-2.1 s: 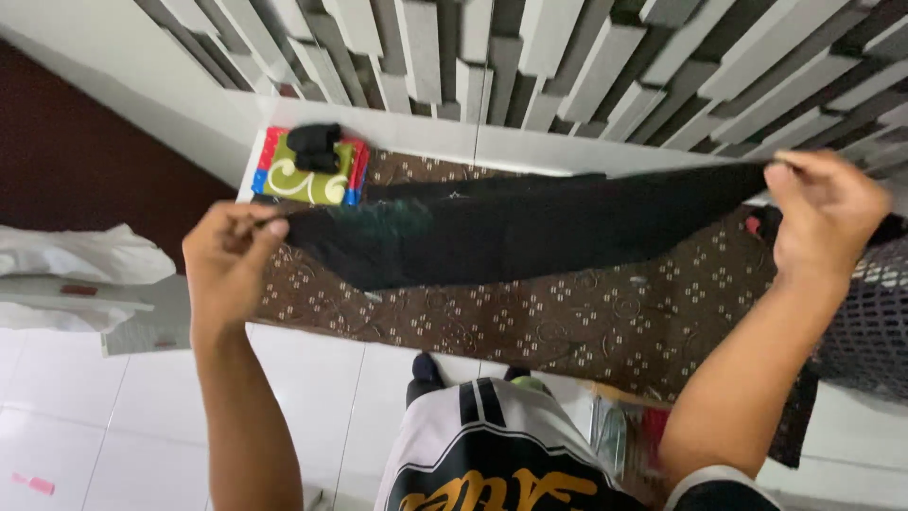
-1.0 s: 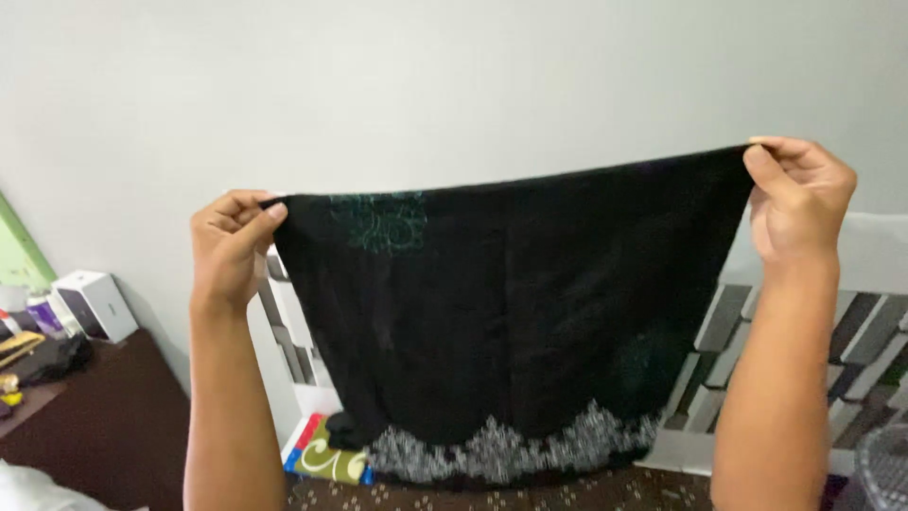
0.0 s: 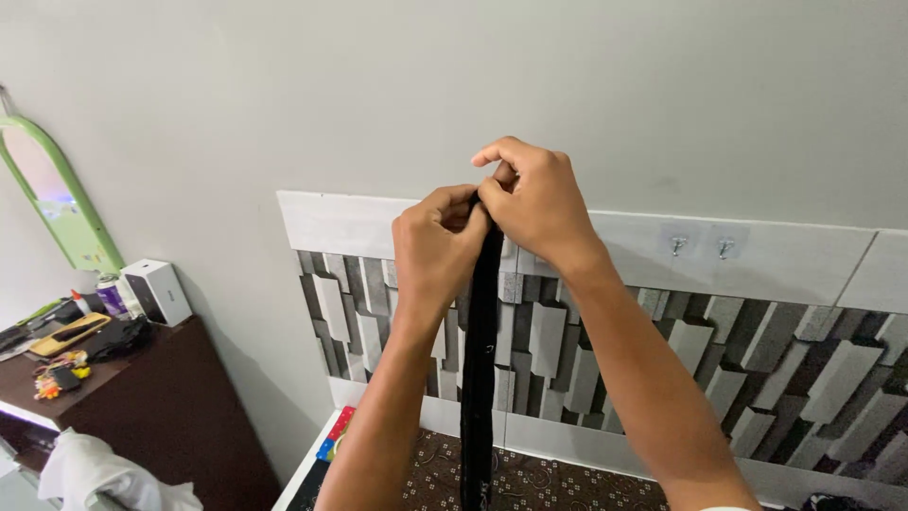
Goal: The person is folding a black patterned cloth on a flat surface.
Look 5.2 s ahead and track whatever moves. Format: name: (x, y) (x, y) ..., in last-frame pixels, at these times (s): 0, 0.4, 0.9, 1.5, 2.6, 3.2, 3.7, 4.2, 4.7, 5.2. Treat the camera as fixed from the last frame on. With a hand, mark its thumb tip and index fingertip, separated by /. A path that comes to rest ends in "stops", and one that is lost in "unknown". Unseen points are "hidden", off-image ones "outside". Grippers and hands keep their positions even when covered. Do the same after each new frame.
black patterned cloth: (480, 362) (457, 357) (405, 347) (471, 318) (531, 331) (432, 366) (557, 449) outside outside outside
left hand: (493, 208)/(485, 190) (459, 217)/(448, 190) (364, 208)/(360, 177) (364, 226)/(364, 215) (454, 230)/(444, 231) (367, 272)/(371, 264) outside outside (403, 505)/(385, 498) (403, 510)/outside
right hand: (496, 184)/(478, 169) (478, 189)/(468, 184) (517, 250)/(527, 240) (531, 213)/(548, 207) (626, 230)/(649, 228) (506, 250)/(507, 245) (685, 400)/(665, 386) outside outside outside

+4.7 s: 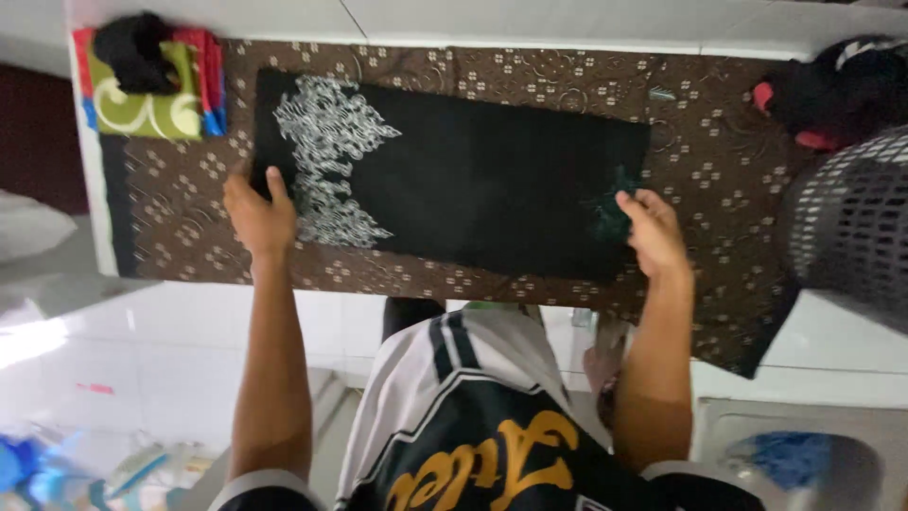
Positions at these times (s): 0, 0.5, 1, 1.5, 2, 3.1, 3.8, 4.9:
black patterned cloth: (454, 173) (456, 190) (464, 199) (459, 203) (454, 188) (468, 187) (465, 170) (472, 185)
left hand: (276, 171)/(252, 169) (288, 169)/(288, 187) (278, 196)/(272, 218) (301, 214)/(270, 214) (350, 217)/(320, 183) (371, 226)/(335, 185) (420, 191)/(397, 153) (341, 154)/(323, 115)
right hand: (622, 193)/(627, 195) (628, 218)/(632, 230) (648, 221)/(652, 228) (621, 230)/(651, 218) (572, 220)/(600, 194) (518, 218)/(544, 181) (459, 204)/(450, 168) (608, 172)/(636, 135)

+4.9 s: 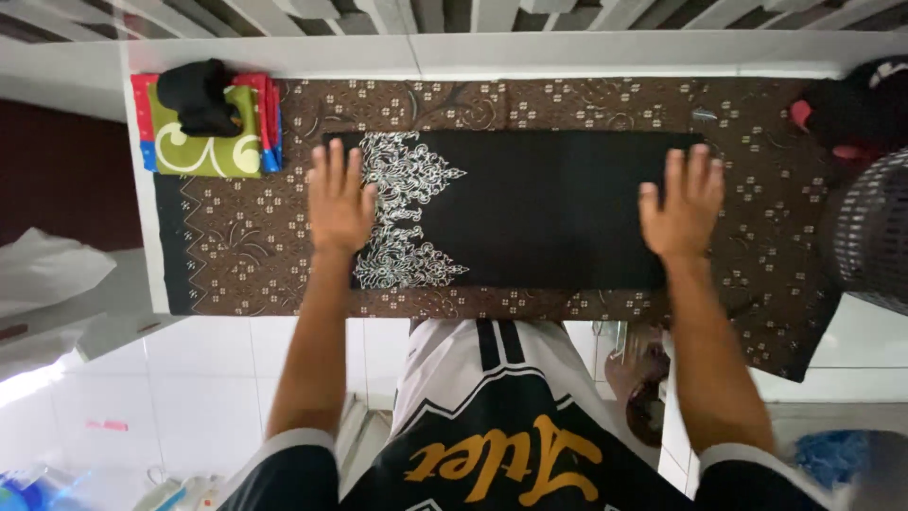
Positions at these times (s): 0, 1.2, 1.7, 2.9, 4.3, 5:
black patterned cloth: (511, 209) (511, 219) (510, 225) (522, 206) (491, 226) (513, 238)
left hand: (378, 185)/(361, 148) (456, 260)/(448, 220) (379, 196)/(358, 156) (287, 236)/(279, 227) (308, 205)/(291, 190) (414, 229)/(385, 190)
right hand: (644, 188)/(673, 151) (587, 248)/(602, 214) (664, 192)/(678, 150) (759, 253)/(768, 246) (574, 222)/(590, 190) (658, 198)/(685, 167)

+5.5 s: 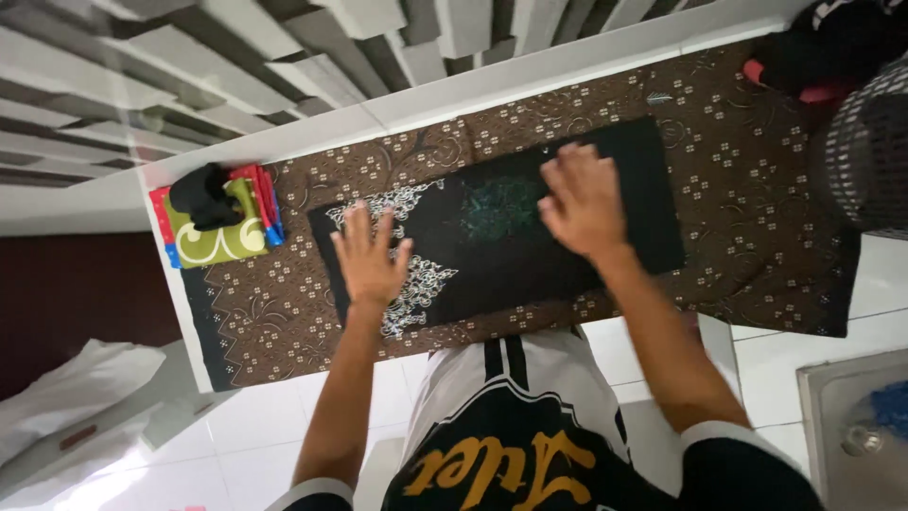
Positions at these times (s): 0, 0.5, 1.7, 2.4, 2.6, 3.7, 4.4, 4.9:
black patterned cloth: (497, 230) (498, 229) (443, 250) (416, 258) (413, 270) (479, 262) (490, 261) (486, 253)
left hand: (408, 239)/(394, 204) (508, 239)/(498, 207) (325, 288)/(278, 276) (295, 310)/(289, 297) (285, 327)/(275, 292) (416, 316)/(392, 273) (419, 278)/(385, 238) (442, 346)/(404, 281)
right hand: (544, 199)/(545, 164) (548, 230)/(545, 192) (493, 246)/(493, 218) (375, 219)/(368, 200) (384, 280)/(379, 265) (461, 253)/(462, 226) (473, 251)/(478, 231) (478, 254)/(486, 228)

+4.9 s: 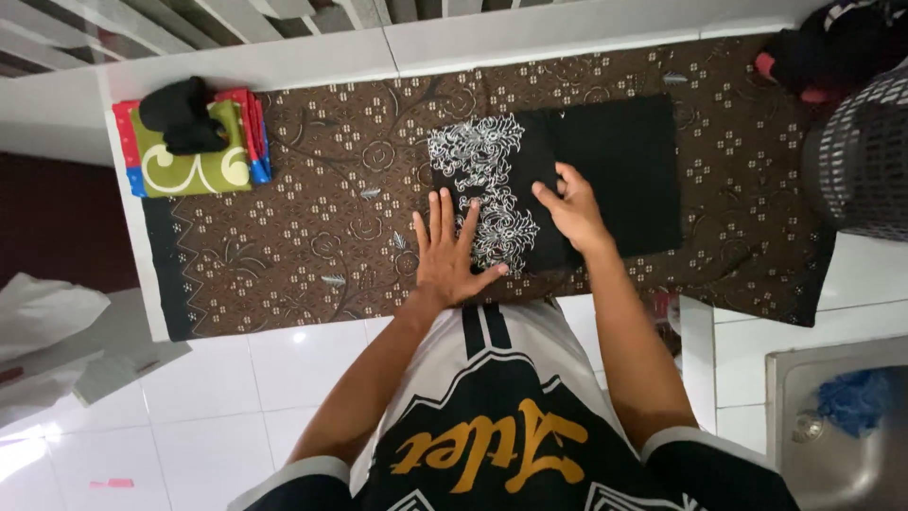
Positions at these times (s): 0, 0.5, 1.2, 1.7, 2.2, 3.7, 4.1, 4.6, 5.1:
black patterned cloth: (556, 185) (565, 171) (556, 178) (563, 181) (550, 175) (559, 163) (554, 168) (555, 172) (556, 181)
left hand: (507, 272)/(475, 202) (468, 264)/(464, 214) (472, 281)/(471, 214) (472, 171)/(453, 131) (479, 244)/(463, 199) (476, 191)/(466, 151) (481, 240)/(466, 191) (448, 263)/(460, 215) (460, 210)/(445, 203)
right hand: (539, 190)/(548, 165) (540, 206)/(561, 132) (546, 215)/(567, 174) (548, 220)/(567, 183) (443, 197)/(440, 165) (485, 212)/(482, 175) (485, 220)/(481, 182) (486, 219)/(483, 181) (483, 184)/(495, 145)

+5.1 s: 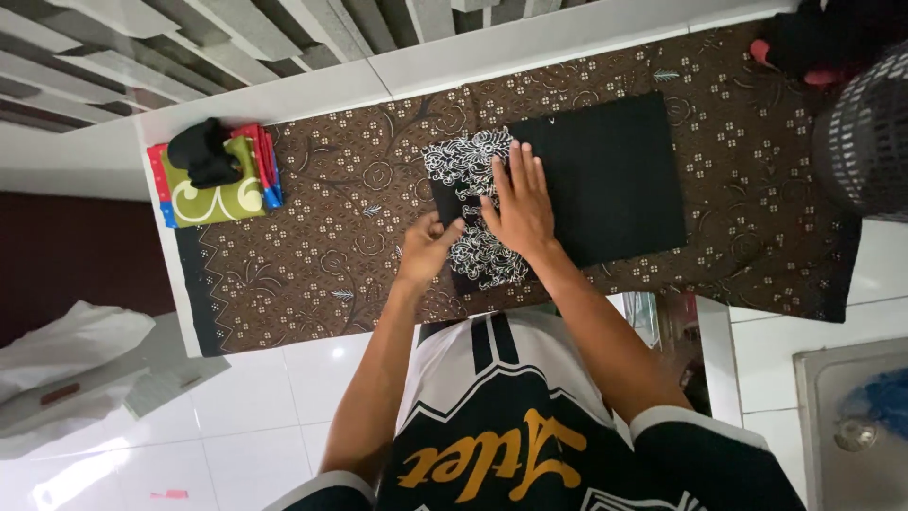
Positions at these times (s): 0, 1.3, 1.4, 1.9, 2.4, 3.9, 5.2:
black patterned cloth: (559, 187) (541, 195) (544, 194) (525, 207) (472, 196) (476, 201) (490, 205)
left hand: (465, 222)/(452, 215) (548, 200)/(536, 160) (546, 185)/(528, 143) (526, 171)/(526, 139) (423, 170)/(417, 167) (432, 194)/(413, 172) (468, 182)/(435, 146)
right hand: (484, 195)/(492, 157) (643, 202)/(667, 203) (646, 205)/(666, 214) (565, 237)/(581, 210) (425, 259)/(418, 226) (482, 186)/(494, 143) (507, 145)/(522, 107)

